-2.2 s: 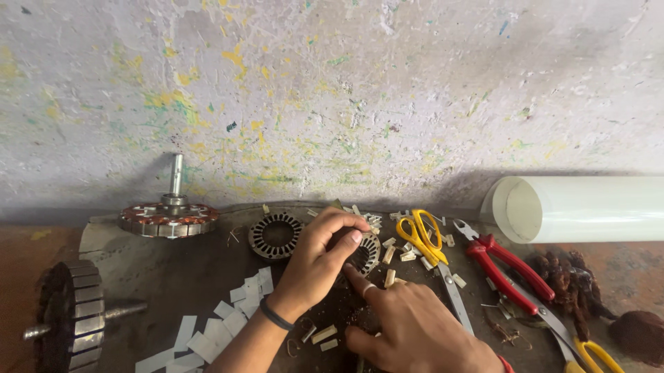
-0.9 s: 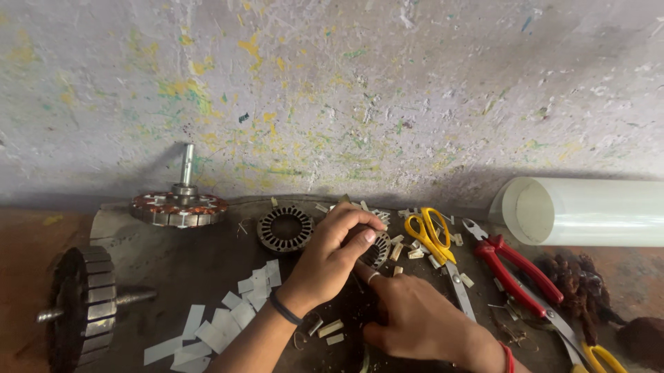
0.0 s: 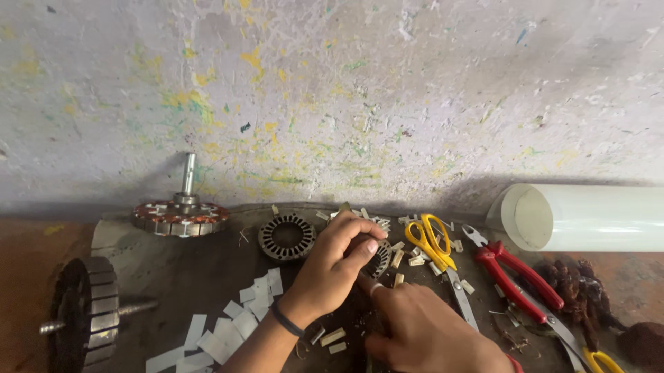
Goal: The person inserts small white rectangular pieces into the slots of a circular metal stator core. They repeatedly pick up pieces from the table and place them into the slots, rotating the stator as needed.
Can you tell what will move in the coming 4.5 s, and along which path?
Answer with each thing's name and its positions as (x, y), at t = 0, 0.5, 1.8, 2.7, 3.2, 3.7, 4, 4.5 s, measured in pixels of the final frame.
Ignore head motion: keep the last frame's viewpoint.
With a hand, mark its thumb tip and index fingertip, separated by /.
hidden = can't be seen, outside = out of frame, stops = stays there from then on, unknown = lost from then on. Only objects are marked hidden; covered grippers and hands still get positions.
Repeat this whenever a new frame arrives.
right hand: (379, 344)/(373, 292) (375, 329)/(362, 271) (380, 337)/(353, 281) (381, 323)/(368, 291) (378, 326)/(363, 280) (381, 315)/(357, 272) (374, 315)/(354, 264) (376, 333)/(352, 272)

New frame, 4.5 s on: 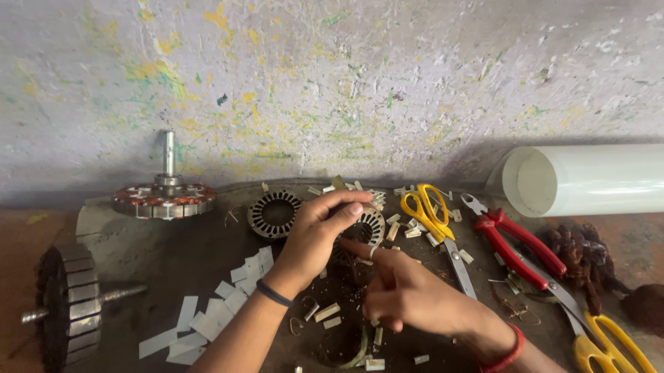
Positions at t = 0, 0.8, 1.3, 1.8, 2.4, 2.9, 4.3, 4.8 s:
left hand: (358, 208)/(370, 199) (367, 213)/(378, 203) (368, 216)/(377, 207) (368, 212)/(378, 203) (364, 220)/(362, 196) (382, 236)/(372, 233) (350, 197)/(360, 216) (353, 203)/(363, 217)
right hand: (369, 305)/(344, 245) (365, 308)/(351, 239) (364, 309)/(353, 261) (362, 300)/(356, 257) (356, 262)/(361, 259) (388, 246)/(383, 226) (383, 241)/(377, 226) (372, 293)/(352, 241)

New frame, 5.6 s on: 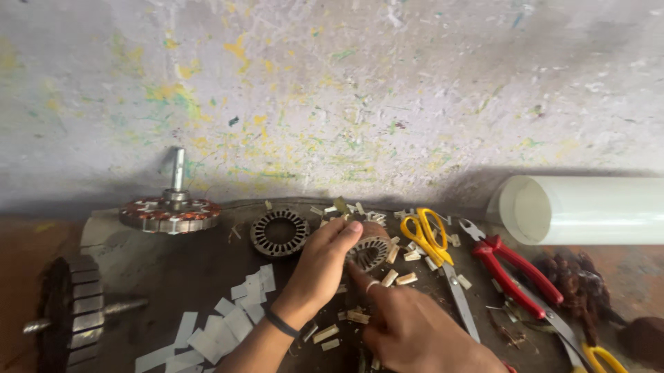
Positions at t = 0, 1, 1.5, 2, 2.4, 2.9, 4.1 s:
left hand: (353, 226)/(365, 237) (362, 228)/(372, 237) (374, 237)/(379, 244) (379, 237)/(379, 240) (374, 233)/(376, 227) (374, 242)/(372, 224) (374, 233)/(377, 223)
right hand: (371, 324)/(348, 251) (377, 320)/(367, 281) (376, 314)/(377, 291) (378, 310)/(387, 299) (377, 324)/(375, 290) (377, 310)/(383, 290) (366, 321)/(364, 285)

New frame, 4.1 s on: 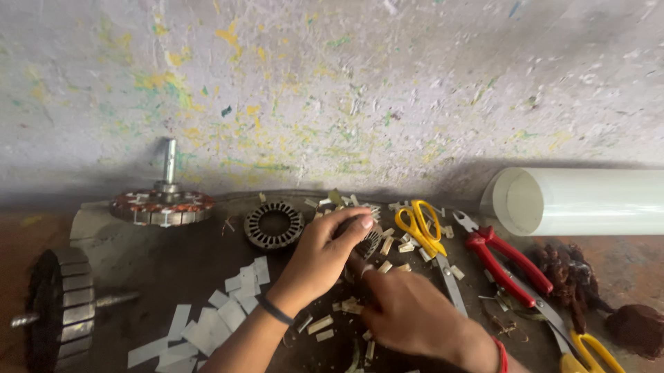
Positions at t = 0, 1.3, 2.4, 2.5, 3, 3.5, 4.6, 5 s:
left hand: (369, 223)/(373, 214) (365, 219)/(369, 213) (361, 233)/(369, 227) (365, 234)/(372, 226) (369, 229)/(378, 222) (375, 228)/(371, 215) (348, 206)/(359, 212) (359, 215)/(376, 221)
right hand: (361, 311)/(358, 276) (370, 308)/(366, 279) (375, 299)/(360, 257) (368, 297)/(369, 276) (381, 308)/(365, 261) (376, 303)/(363, 264) (378, 324)/(356, 272) (383, 312)/(377, 290)

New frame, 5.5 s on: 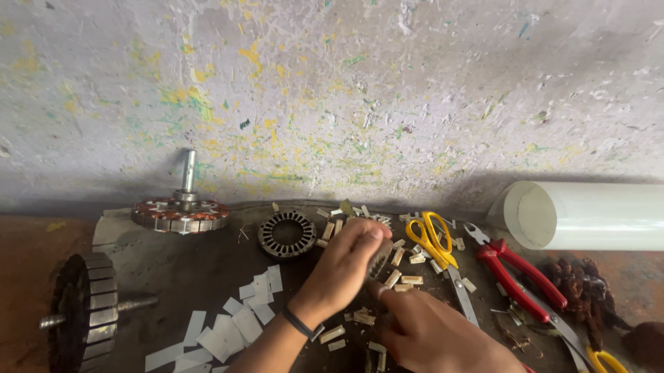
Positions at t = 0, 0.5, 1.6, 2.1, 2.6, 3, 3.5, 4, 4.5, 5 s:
left hand: (377, 232)/(388, 244) (367, 222)/(381, 233) (374, 227)/(386, 237) (373, 227)/(386, 238) (382, 233)/(392, 241) (382, 233)/(393, 242) (374, 227)/(390, 238) (373, 226)/(389, 237) (371, 224)/(388, 237) (377, 228)/(391, 240)
right hand: (381, 329)/(373, 295) (396, 320)/(383, 294) (401, 321)/(379, 292) (405, 326)/(369, 276) (398, 330)/(374, 289) (393, 315)/(380, 292) (411, 330)/(374, 281) (393, 323)/(365, 260) (392, 324)/(372, 270) (395, 340)/(364, 274)

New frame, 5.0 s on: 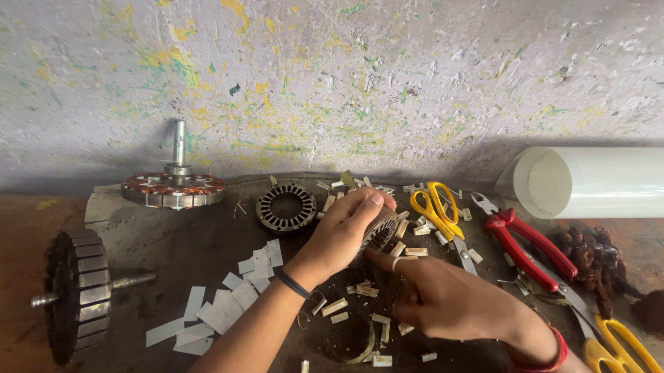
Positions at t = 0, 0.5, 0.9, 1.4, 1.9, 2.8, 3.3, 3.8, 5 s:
rusty slotted circular stator core: (377, 230) (376, 230) (376, 229) (378, 228) (387, 216) (366, 237) (364, 236) (365, 238) (375, 239)
left hand: (377, 198)/(392, 210) (377, 197)/(393, 209) (378, 198)/(391, 209) (370, 260)/(397, 204) (390, 238)/(377, 204) (378, 224)/(373, 217) (371, 218)/(369, 218) (352, 201)/(367, 201) (377, 275)/(370, 203)
right hand: (397, 311)/(365, 246) (410, 286)/(386, 238) (410, 280)/(380, 238) (401, 285)/(391, 261) (404, 281)/(402, 264) (393, 303)/(379, 278) (393, 312)/(358, 262) (380, 268)/(385, 242) (429, 211)/(423, 207)

